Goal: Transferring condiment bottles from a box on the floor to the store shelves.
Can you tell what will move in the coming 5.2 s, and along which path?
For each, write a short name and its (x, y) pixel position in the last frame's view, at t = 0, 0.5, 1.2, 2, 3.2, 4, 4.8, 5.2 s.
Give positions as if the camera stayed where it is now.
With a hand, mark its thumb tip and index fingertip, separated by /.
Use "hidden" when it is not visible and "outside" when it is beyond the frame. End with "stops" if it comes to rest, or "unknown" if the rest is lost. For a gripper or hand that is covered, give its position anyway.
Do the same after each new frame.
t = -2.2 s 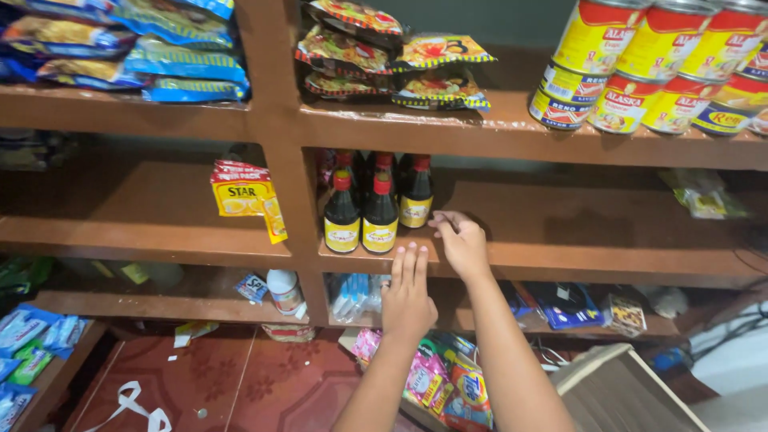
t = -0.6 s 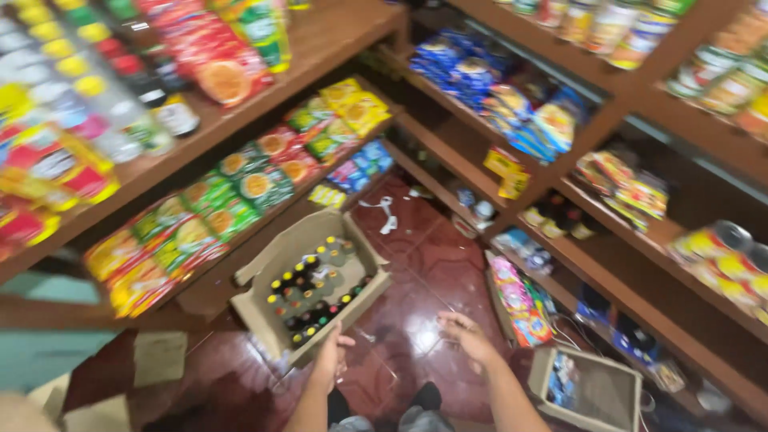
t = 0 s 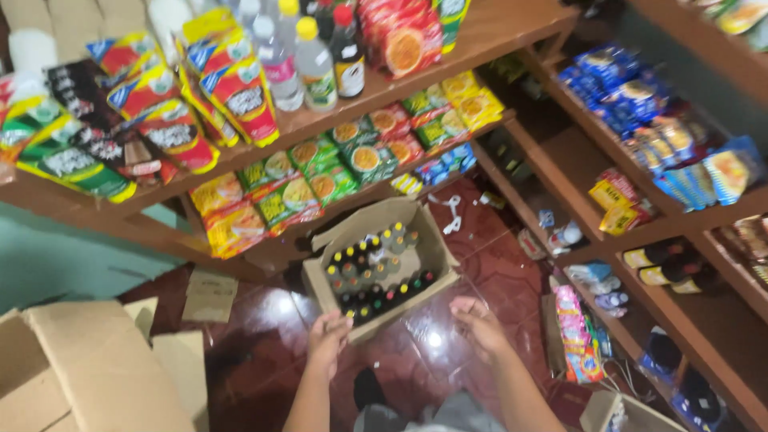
dark sauce bottle with red cap and yellow label: hidden hidden hidden (368, 313) (408, 248) (409, 242) (432, 224) (430, 223)
left hand: (347, 322)/(339, 315) (351, 305)/(348, 302) (367, 312)/(371, 314) (365, 317)/(368, 319) (389, 257)/(393, 256) (380, 230)/(417, 230) (405, 210)/(438, 213) (410, 195)/(438, 200)
right hand: (457, 304)/(451, 308) (438, 285)/(430, 284) (385, 315)/(384, 310) (366, 317)/(366, 313) (409, 207)/(397, 211) (405, 199)/(385, 204) (429, 205)/(416, 187) (421, 215)/(429, 173)

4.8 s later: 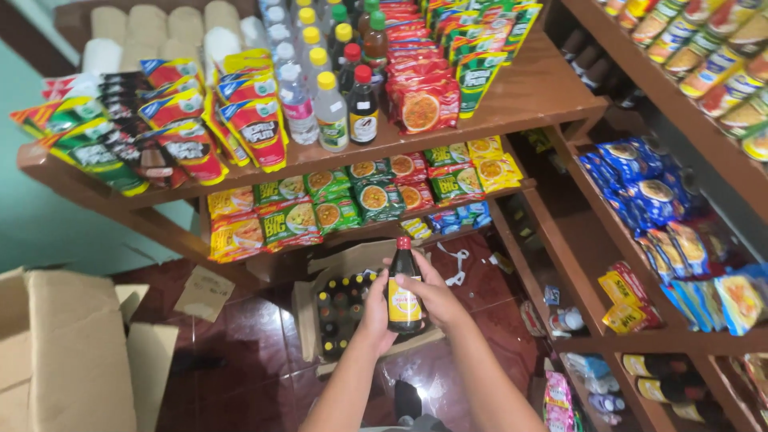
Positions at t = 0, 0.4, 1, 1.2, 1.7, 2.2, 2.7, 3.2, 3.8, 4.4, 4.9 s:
dark sauce bottle with red cap and yellow label: (404, 289) (401, 288) (443, 349) (481, 393) outside outside outside outside outside outside outside
left hand: (384, 271)/(414, 279) (389, 259)/(415, 267) (441, 313)/(463, 322) (482, 355)/(505, 375) outside outside outside outside outside outside outside
right hand: (402, 272)/(397, 253) (392, 280)/(411, 243) (458, 325)/(469, 311) (499, 371)/(514, 356) outside outside outside outside outside outside outside

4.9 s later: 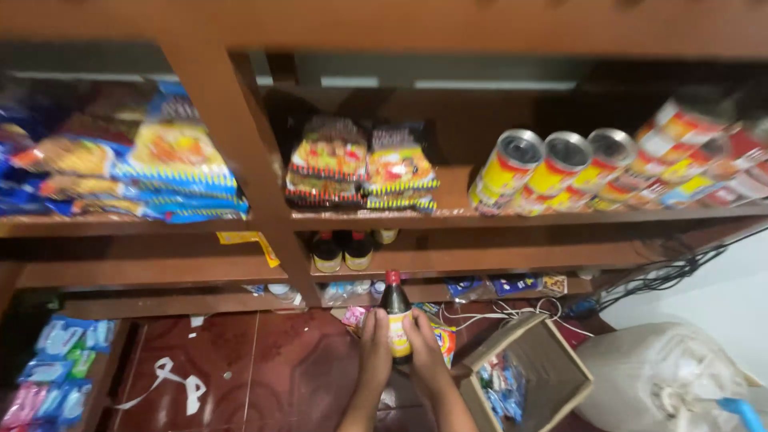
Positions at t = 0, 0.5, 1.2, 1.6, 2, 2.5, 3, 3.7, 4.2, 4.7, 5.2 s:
dark sauce bottle with red cap and yellow label: (397, 320) (408, 294) (401, 269) (399, 262) (397, 267) (396, 267) (395, 265) (397, 259) (395, 245) stops
left hand: (379, 316)/(389, 320) (394, 308)/(396, 289) (399, 333)/(385, 302) (396, 336)/(383, 302) (394, 336)/(383, 303) (396, 337)/(383, 305) (398, 338)/(383, 306) (399, 340)/(384, 307) (399, 337)/(380, 302) (399, 341)/(382, 306) (393, 338)/(380, 311)
right hand: (407, 326)/(400, 315) (398, 326)/(409, 295) (396, 306)/(409, 280) (390, 303)/(403, 284) (391, 309)/(406, 288) (392, 307)/(404, 288) (392, 306)/(404, 287) (395, 300)/(407, 278) (422, 244)/(400, 235) (442, 255)/(429, 236) (420, 317)/(413, 292)

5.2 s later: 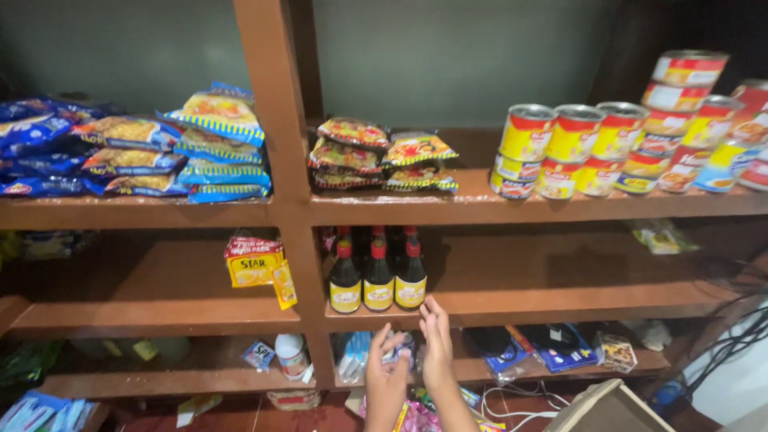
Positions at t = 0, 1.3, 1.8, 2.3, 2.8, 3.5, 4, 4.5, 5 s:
left hand: (409, 360)/(390, 328) (264, 227)/(264, 234) outside unknown
right hand: (437, 317)/(427, 299) (396, 205)/(343, 280) outside unknown

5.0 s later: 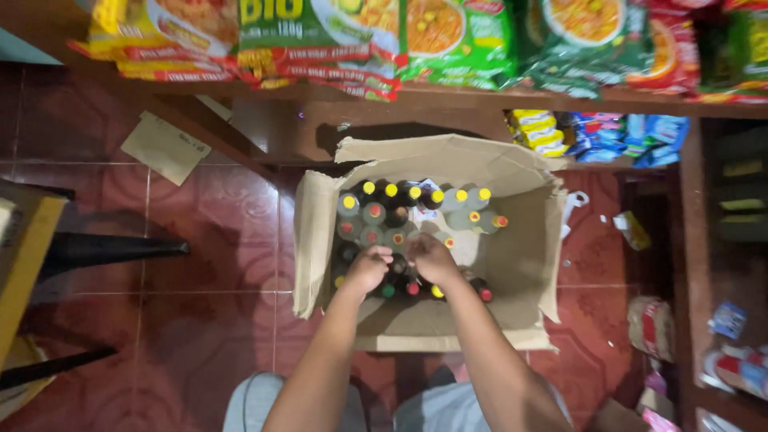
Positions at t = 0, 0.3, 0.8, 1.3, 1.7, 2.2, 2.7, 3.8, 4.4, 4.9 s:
dark sauce bottle with red cap and yellow label: hidden hidden (387, 272) (392, 264) (403, 248) (391, 250) (394, 237) (401, 233) (446, 229) outside
left hand: (385, 260)/(393, 252) (383, 257)/(386, 252) (380, 266)/(383, 259) (384, 242)/(388, 256) (387, 237)/(401, 241) (380, 229)/(403, 240) (377, 222)/(406, 232) (389, 209)/(417, 227) (422, 192)/(468, 213) outside
right hand: (410, 252)/(408, 250) (392, 259)/(394, 249) (389, 269)/(402, 264) (403, 268)/(414, 259) (426, 230)/(425, 221) (397, 228)/(394, 214) (411, 219)/(398, 211) (419, 218)/(391, 219) (474, 208)/(438, 210) unknown

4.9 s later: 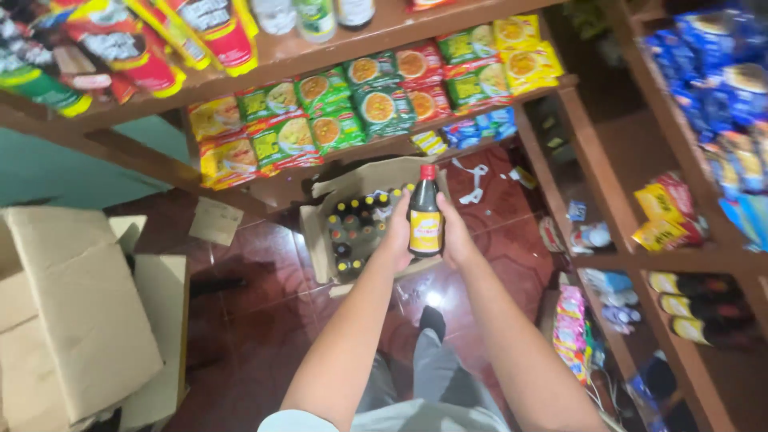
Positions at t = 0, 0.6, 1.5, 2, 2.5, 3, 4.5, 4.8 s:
dark sauce bottle with red cap and yellow label: (425, 216) (548, 204) (658, 238) (692, 353) outside outside outside outside
left hand: (404, 192)/(433, 202) (531, 166)/(567, 196) (670, 194)/(684, 235) (732, 319)/(732, 358) outside outside outside outside
right hand: (441, 196)/(417, 201) (576, 183)/(535, 189) (708, 235)/(668, 218) (752, 371)/(716, 334) outside outside outside outside

